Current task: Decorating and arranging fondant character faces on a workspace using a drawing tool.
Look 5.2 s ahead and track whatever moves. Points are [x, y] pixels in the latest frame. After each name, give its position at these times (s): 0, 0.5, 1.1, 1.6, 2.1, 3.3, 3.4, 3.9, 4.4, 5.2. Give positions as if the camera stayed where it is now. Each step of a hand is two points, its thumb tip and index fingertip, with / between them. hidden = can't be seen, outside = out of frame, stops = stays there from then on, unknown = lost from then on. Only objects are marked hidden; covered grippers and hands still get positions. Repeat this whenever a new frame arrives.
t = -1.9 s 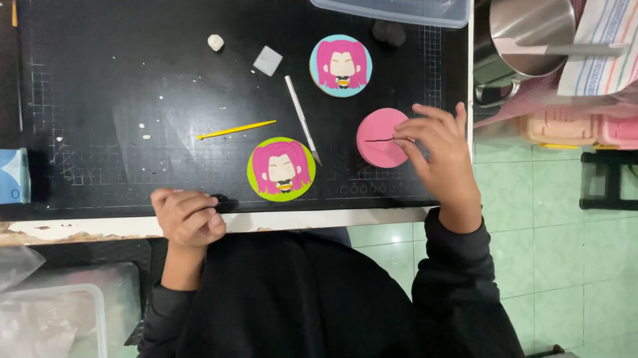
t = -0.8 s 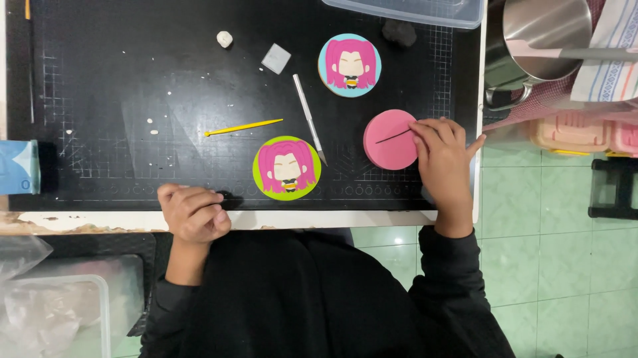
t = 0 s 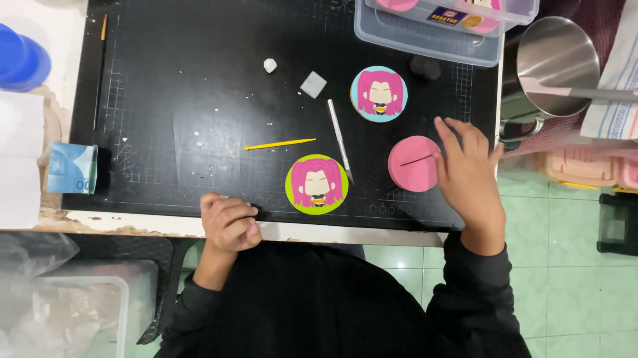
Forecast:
silver craft knife: [341, 141] [343, 136] [486, 167] [451, 203] [412, 191] [406, 189] [404, 181] [405, 181] [414, 174] [435, 214]
left hand: [259, 225]/[253, 223] [252, 231]/[246, 226] [247, 226]/[237, 227] [247, 217]/[241, 216] [247, 214]/[243, 214] [251, 218]/[245, 219] [250, 219]/[246, 219] [256, 225]/[247, 224] stops
right hand: [439, 153]/[438, 123] [338, 138]/[338, 116] [492, 166]/[483, 160] [442, 185]/[451, 193] [392, 201]/[401, 174] [380, 196]/[396, 164] [380, 185]/[396, 167] [379, 195]/[398, 165] [388, 190]/[405, 158] [410, 233]/[422, 201]

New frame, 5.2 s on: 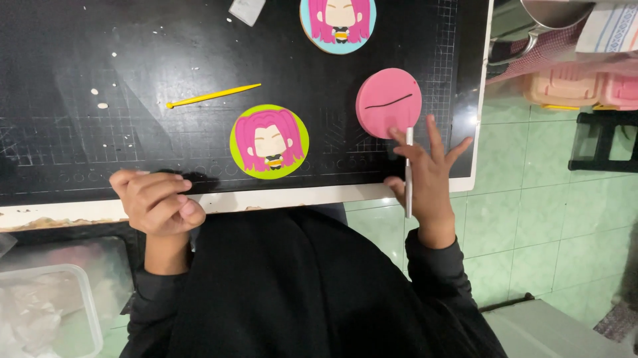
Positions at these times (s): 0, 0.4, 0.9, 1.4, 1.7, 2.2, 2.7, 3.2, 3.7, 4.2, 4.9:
silver craft knife: [409, 164] [434, 103] [439, 95] [407, 127] [391, 135] [388, 147] [379, 136] [381, 155] [373, 141] [369, 133] [416, 135]
right hand: [380, 191]/[394, 151] [411, 98]/[424, 99] [421, 88]/[429, 92] [374, 136]/[389, 115] [364, 151]/[379, 126] [358, 163]/[379, 116] [349, 151]/[371, 129] [352, 169]/[372, 149] [338, 160]/[363, 129] [333, 154]/[359, 121] [408, 121]/[406, 130]

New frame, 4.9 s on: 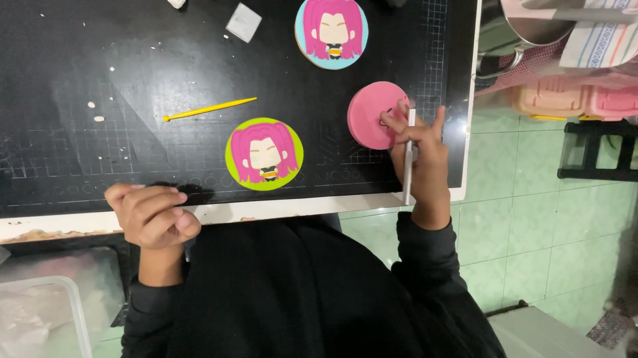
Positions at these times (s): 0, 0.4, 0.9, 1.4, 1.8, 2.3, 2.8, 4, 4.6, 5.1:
silver craft knife: [410, 150] [395, 137] [415, 120] [426, 108] [428, 117] [431, 156] [375, 156] [388, 175] [379, 155] [415, 187]
long black fondant strand: [385, 118] [373, 123] [374, 121] [382, 113] [384, 111] [382, 109] [377, 104] [380, 115] [378, 109] [383, 116]
right hand: [403, 136]/[401, 145] [369, 129]/[383, 131] [393, 117]/[412, 122] [400, 103]/[420, 108] [407, 101]/[424, 116] [415, 154]/[417, 142] [344, 165]/[362, 117] [360, 181]/[378, 162] [348, 166]/[369, 136] [408, 192]/[399, 158]

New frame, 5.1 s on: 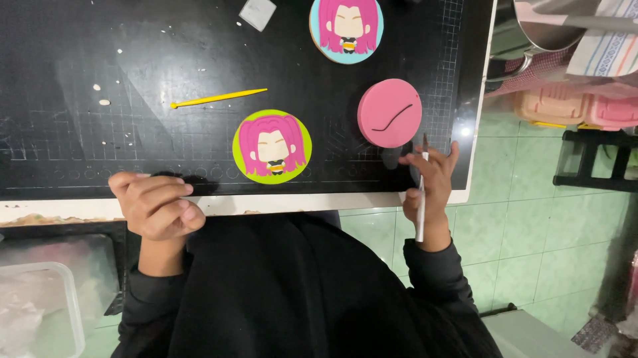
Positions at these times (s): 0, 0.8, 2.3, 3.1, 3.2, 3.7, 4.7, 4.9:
silver craft knife: [423, 188] [401, 178] [395, 171] [421, 171] [426, 169] [434, 76] [414, 72] [414, 72]
right hand: [416, 193]/[408, 159] [395, 168]/[395, 157] [389, 156]/[389, 150] [421, 159]/[407, 148] [429, 158]/[411, 147] [445, 72]/[438, 59] [378, 156]/[378, 121] [373, 171]/[376, 136]

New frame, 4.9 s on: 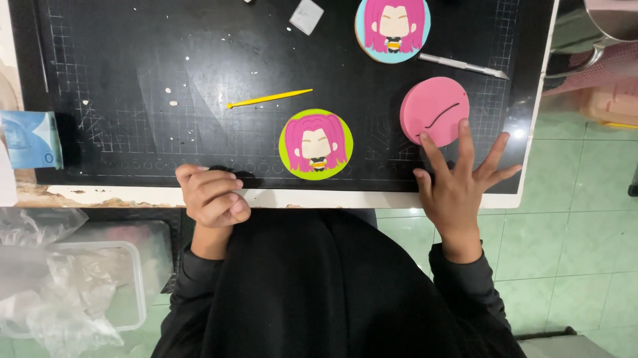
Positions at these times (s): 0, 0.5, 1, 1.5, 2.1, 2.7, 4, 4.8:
right hand: [416, 169]/[420, 133] [413, 168]/[420, 135] [411, 153]/[419, 120] [418, 182]/[426, 144] [414, 171]/[423, 131] [421, 182]/[429, 146] [411, 171]/[417, 133] [441, 130]/[439, 130]

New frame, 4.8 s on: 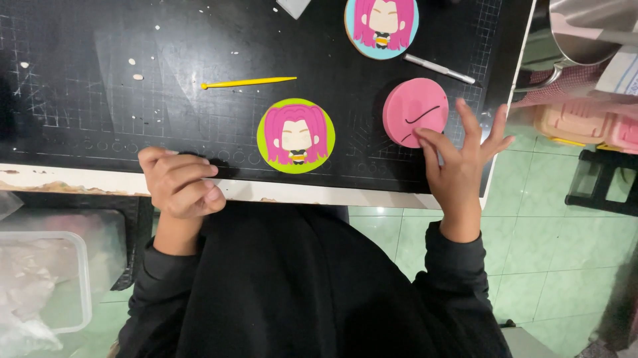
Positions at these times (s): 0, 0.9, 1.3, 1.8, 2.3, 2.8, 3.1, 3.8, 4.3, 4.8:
silver craft knife: [444, 72] [444, 72] [444, 72] [444, 72] [444, 72] [444, 67] [518, 107] [411, 185] [407, 176] [400, 178]
left hand: [219, 188]/[209, 188] [210, 182]/[205, 186] [210, 186]/[206, 185] [217, 197]/[208, 196] [214, 193]/[206, 194] [206, 186]/[203, 186] [206, 187]/[203, 188] [202, 195]/[196, 192] stops
right hand: [421, 134]/[419, 134] [404, 133]/[411, 138] [411, 129]/[409, 138] [420, 136]/[420, 139] [432, 129]/[425, 130] [450, 72]/[448, 61] [516, 104]/[531, 99] [418, 156]/[407, 175] [414, 155]/[406, 178] [409, 159]/[399, 179]

